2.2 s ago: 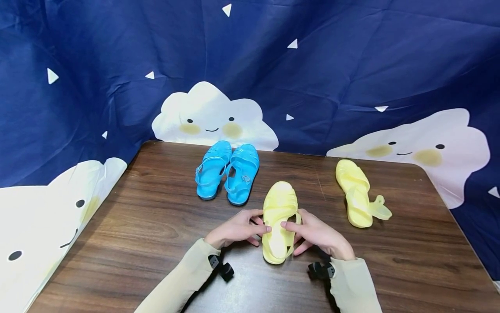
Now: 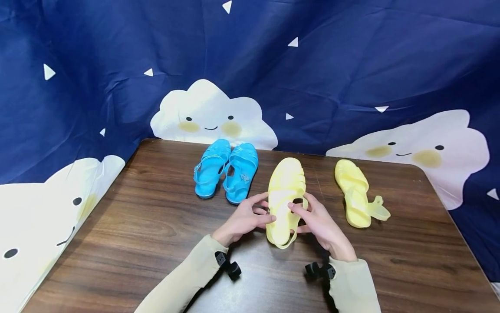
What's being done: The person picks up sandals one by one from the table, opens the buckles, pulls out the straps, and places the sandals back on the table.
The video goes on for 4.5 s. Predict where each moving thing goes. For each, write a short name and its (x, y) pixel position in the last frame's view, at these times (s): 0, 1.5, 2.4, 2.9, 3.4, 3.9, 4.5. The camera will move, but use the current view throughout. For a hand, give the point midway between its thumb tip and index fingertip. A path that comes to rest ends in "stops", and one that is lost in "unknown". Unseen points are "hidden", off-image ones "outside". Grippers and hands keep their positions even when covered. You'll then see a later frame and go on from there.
yellow sandal: (286, 200) (309, 195) (311, 194) stops
left hand: (279, 205) (303, 199) (307, 201) (308, 202) (309, 204) (309, 204) (304, 198)
right hand: (297, 197) (322, 194) (326, 192) (327, 192) (329, 193) stops

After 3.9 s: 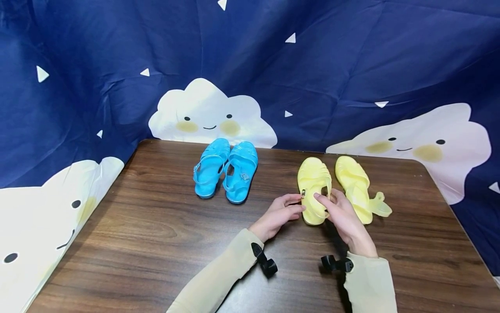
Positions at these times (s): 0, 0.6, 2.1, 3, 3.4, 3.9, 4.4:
left hand: (310, 202) (305, 196) (264, 168) (233, 180) (236, 172) stops
right hand: (329, 190) (331, 189) (317, 184) (283, 181) (266, 182) (255, 183) (252, 184)

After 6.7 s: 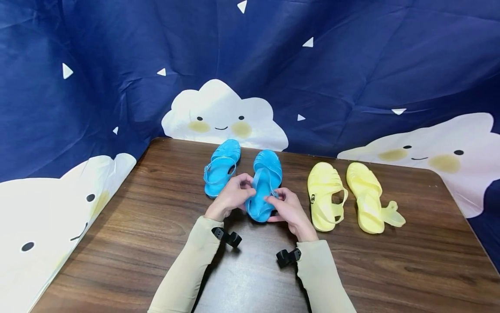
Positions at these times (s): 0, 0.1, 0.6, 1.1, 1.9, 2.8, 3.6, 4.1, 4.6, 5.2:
blue sandal: (264, 185) (264, 186) (264, 188) (265, 196) (265, 214) (263, 221) (263, 222) (263, 219) stops
left hand: (262, 189) (262, 189) (261, 191) (257, 200) (257, 217) (256, 225) (266, 224) (277, 242) (278, 240) (280, 237)
right hand: (274, 194) (275, 194) (279, 197) (282, 206) (283, 223) (279, 233) (277, 232) (278, 232) (281, 232) (282, 234)

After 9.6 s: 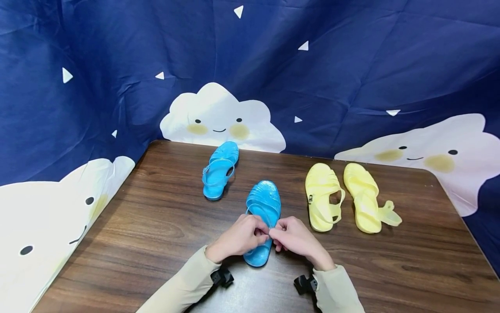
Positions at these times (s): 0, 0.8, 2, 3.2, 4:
left hand: (275, 237) (274, 237) (274, 226) stops

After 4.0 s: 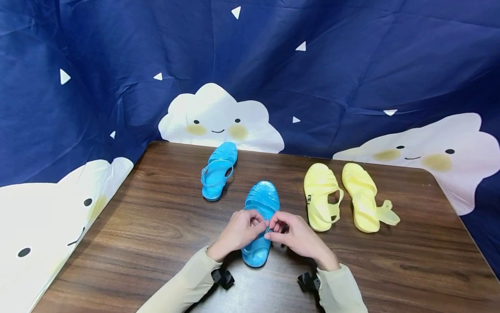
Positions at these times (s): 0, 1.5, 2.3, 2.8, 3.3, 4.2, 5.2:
left hand: (271, 224) (271, 222) (270, 219) (269, 217) (266, 213) (267, 221) (268, 224)

